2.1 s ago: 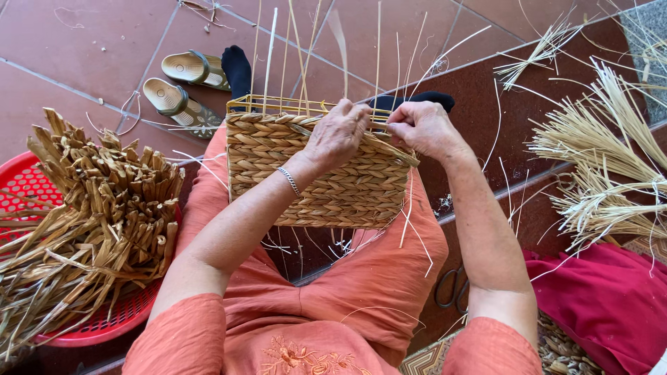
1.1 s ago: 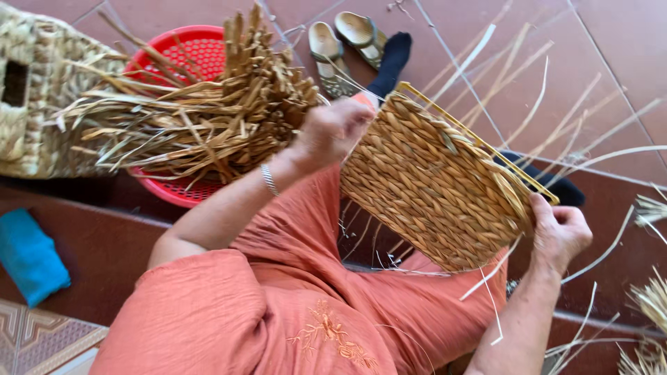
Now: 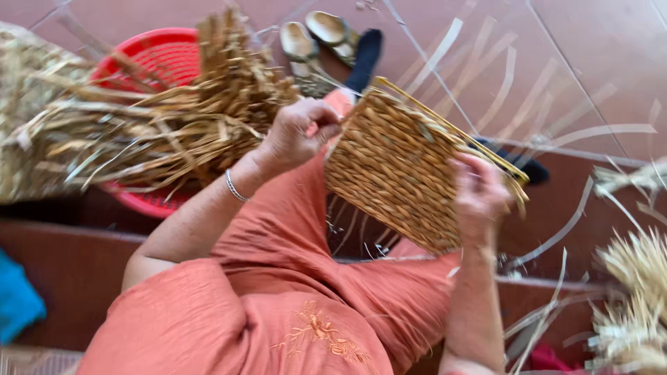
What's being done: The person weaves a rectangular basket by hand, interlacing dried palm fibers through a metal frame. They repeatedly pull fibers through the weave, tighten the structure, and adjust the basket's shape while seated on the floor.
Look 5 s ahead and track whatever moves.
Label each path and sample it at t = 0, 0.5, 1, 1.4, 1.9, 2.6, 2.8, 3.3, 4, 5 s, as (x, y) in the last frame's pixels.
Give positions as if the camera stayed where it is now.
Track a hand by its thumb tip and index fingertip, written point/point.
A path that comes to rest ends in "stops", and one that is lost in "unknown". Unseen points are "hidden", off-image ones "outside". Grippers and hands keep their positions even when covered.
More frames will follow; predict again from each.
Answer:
rectangular woven basket on a yellow metal frame: (415, 167) (419, 181) (418, 183) (415, 181) (410, 179) (413, 181) (414, 181) (410, 181) (415, 182) (408, 181)
dried palm fiber strand: (344, 127) (544, 250) (482, 179) (524, 209) (485, 189) (499, 199) (505, 199) (483, 187) (495, 191) (490, 193)
left hand: (339, 128)/(334, 122) (455, 164)/(460, 154) (463, 167)/(466, 163) (450, 177)/(459, 174) (467, 154)/(474, 153) (477, 190)/(471, 177) (487, 172)/(491, 167) (477, 162)/(486, 153) (480, 174)/(498, 175) (481, 180)/(486, 178)
right hand: (460, 167)/(462, 158) outside (495, 178)/(501, 180) (473, 171)/(484, 176) (479, 202)/(494, 195) (516, 188)/(518, 188) (511, 187)/(515, 188) (494, 187)/(506, 192) (505, 202)/(511, 197) (494, 191)/(506, 200)

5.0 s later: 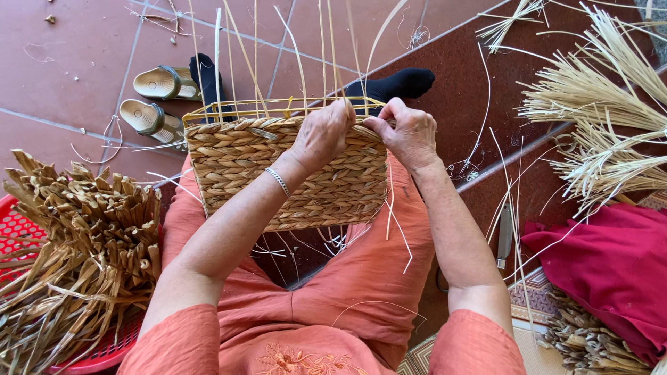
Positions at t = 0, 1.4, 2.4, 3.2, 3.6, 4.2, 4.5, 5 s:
dried palm fiber strand: (365, 125) (401, 122) (398, 126) (421, 101) (399, 81) (409, 83) (413, 93) (408, 104)
left hand: (348, 120)/(348, 116) (377, 115)/(376, 107) (362, 108)/(357, 94) (378, 114)/(379, 110) (378, 107)/(368, 100) (384, 107)/(382, 105) (365, 133)/(377, 105) (377, 124)/(368, 121)
right hand: (367, 120)/(385, 120) (411, 110)/(416, 120) (422, 128)/(430, 131) (434, 107)/(441, 105) (385, 112)/(386, 116) (397, 130)/(398, 121) (387, 105)/(397, 101) (382, 108)/(388, 100)

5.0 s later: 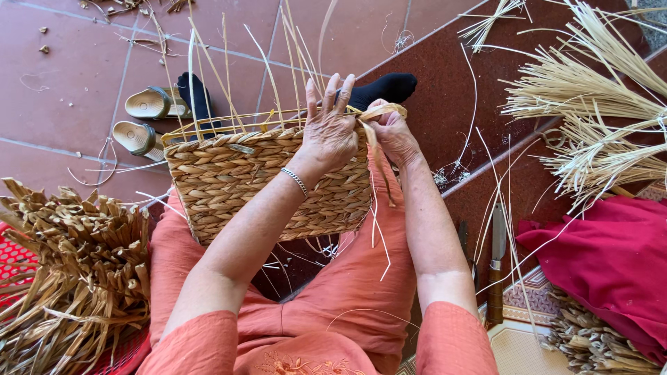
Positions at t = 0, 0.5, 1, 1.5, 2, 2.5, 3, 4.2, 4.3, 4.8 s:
dried palm fiber strand: (384, 109) (383, 107) (382, 110) (370, 104) (388, 104) (383, 108) (395, 88) (400, 104) (383, 110) (409, 92)
left hand: (354, 131)/(346, 128) (363, 139)/(375, 121) (357, 174)/(367, 159) (359, 179)/(369, 161) (337, 204)/(349, 189) (179, 201)/(177, 196) (151, 212)/(147, 203) (293, 181)/(296, 174) (311, 175)/(316, 169) (372, 120)/(377, 101)
right hand: (358, 114)/(363, 106) (363, 109)/(369, 108) (370, 118)/(371, 94) (367, 115)/(362, 113) (380, 112)/(376, 105) (401, 99)/(402, 91) (422, 76)/(418, 74) (408, 94)/(396, 97) (389, 105)/(378, 109) (378, 114)/(377, 109)

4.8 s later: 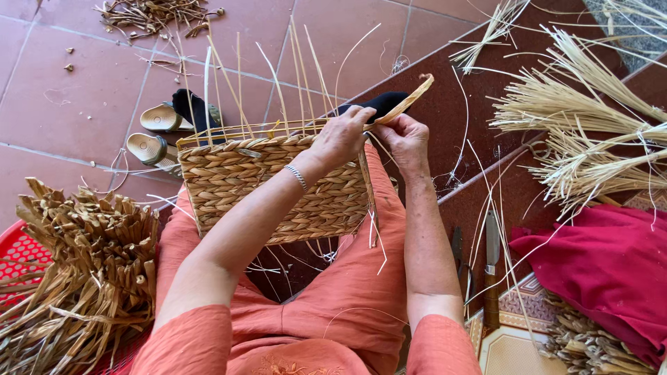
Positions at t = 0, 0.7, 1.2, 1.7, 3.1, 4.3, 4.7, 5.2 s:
rectangular woven basket on a yellow metal frame: (276, 185) (274, 185) (274, 184) (275, 184) (276, 185) (300, 152) stops
dried palm fiber strand: (404, 104) (359, 96) (371, 100) (378, 108) (393, 119) (393, 101) stops
left hand: (371, 128)/(375, 112) (362, 120)/(356, 117) (351, 111)/(367, 97) (345, 123)/(355, 120) (318, 115)/(310, 117) (110, 238)/(104, 235) (65, 219)/(70, 218) (92, 227)/(59, 222)
right hand: (376, 124)/(375, 120) (378, 122)/(378, 121) (362, 124)/(363, 120) (365, 126)/(361, 111) (376, 114)/(371, 113) (381, 105)/(373, 102) (380, 106)/(376, 101) (375, 107)/(372, 102)

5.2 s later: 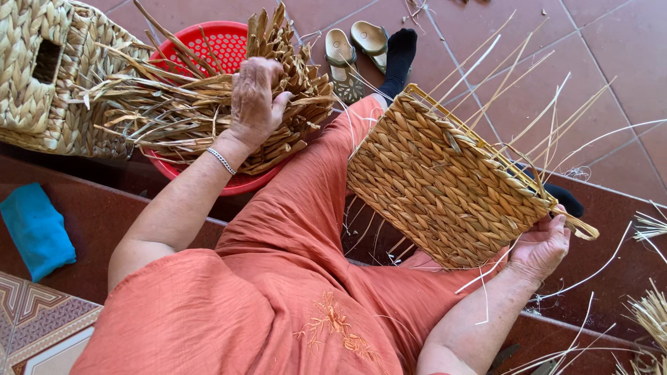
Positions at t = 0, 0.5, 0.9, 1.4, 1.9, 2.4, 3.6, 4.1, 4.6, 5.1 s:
rectangular woven basket on a yellow metal frame: (448, 179) (443, 185) (424, 192) (429, 194) (427, 194) (423, 192) (432, 196) (439, 202) (429, 196) (441, 201)
dried palm fiber strand: (577, 225) (575, 229) (564, 236) (561, 237) (567, 236) (554, 235) (561, 234) (638, 213) (577, 143) (581, 160)
dried palm fiber strand: hidden (220, 108) (371, 183) (400, 166) (425, 173) (434, 174) (642, 283) (543, 141) (525, 143) (531, 140)
left hand: (290, 97)/(280, 76) (302, 108)/(302, 101) (494, 221)/(504, 216) (518, 217)/(537, 214) (537, 214)/(547, 210) (505, 193)/(522, 190) (512, 219)/(532, 202) (571, 172)/(556, 184) (557, 172)/(550, 183) (565, 201)/(573, 181)
right hand: (563, 216)/(560, 208) (552, 223)/(561, 210) (538, 228)/(553, 216) (537, 222)/(549, 212) (541, 216)/(544, 204) (547, 231)/(566, 231) outside (640, 272)/(610, 266) (533, 223)/(527, 220) (545, 213)/(553, 210)

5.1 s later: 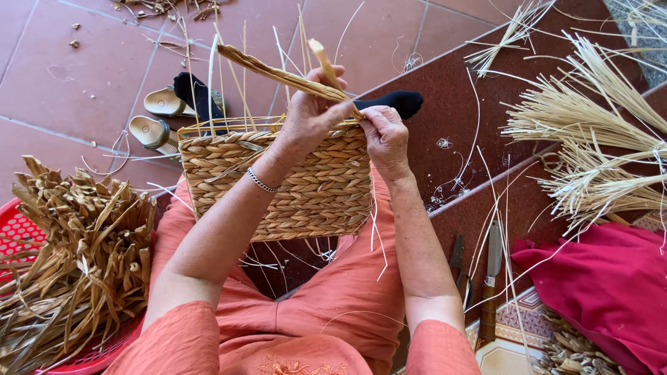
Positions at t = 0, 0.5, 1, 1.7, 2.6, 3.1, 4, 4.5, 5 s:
dried palm fiber strand: (325, 65) (314, 71) (280, 100) (316, 168) (326, 137) (322, 130) (309, 113) (313, 147) (309, 131)
dried palm fiber strand: (287, 79) (307, 103) (291, 110) (274, 88) (279, 136) (260, 100) (285, 151) (291, 136) (257, 134)
left hand: (345, 102)/(341, 82) (345, 117)/(333, 122) (316, 107)/(334, 114) (319, 134)/(321, 98) (312, 157)/(308, 144) (298, 128)/(308, 121) (324, 142)/(328, 139) (287, 145)/(294, 130) (290, 143)/(294, 131)
right hand: (361, 118)/(362, 111) (364, 121)/(361, 120) (358, 115)/(361, 104) (346, 121)/(352, 124) (345, 110)/(342, 102) (343, 119)/(342, 114) (336, 119)/(338, 116) (332, 116)/(339, 108) (331, 131)/(324, 118)

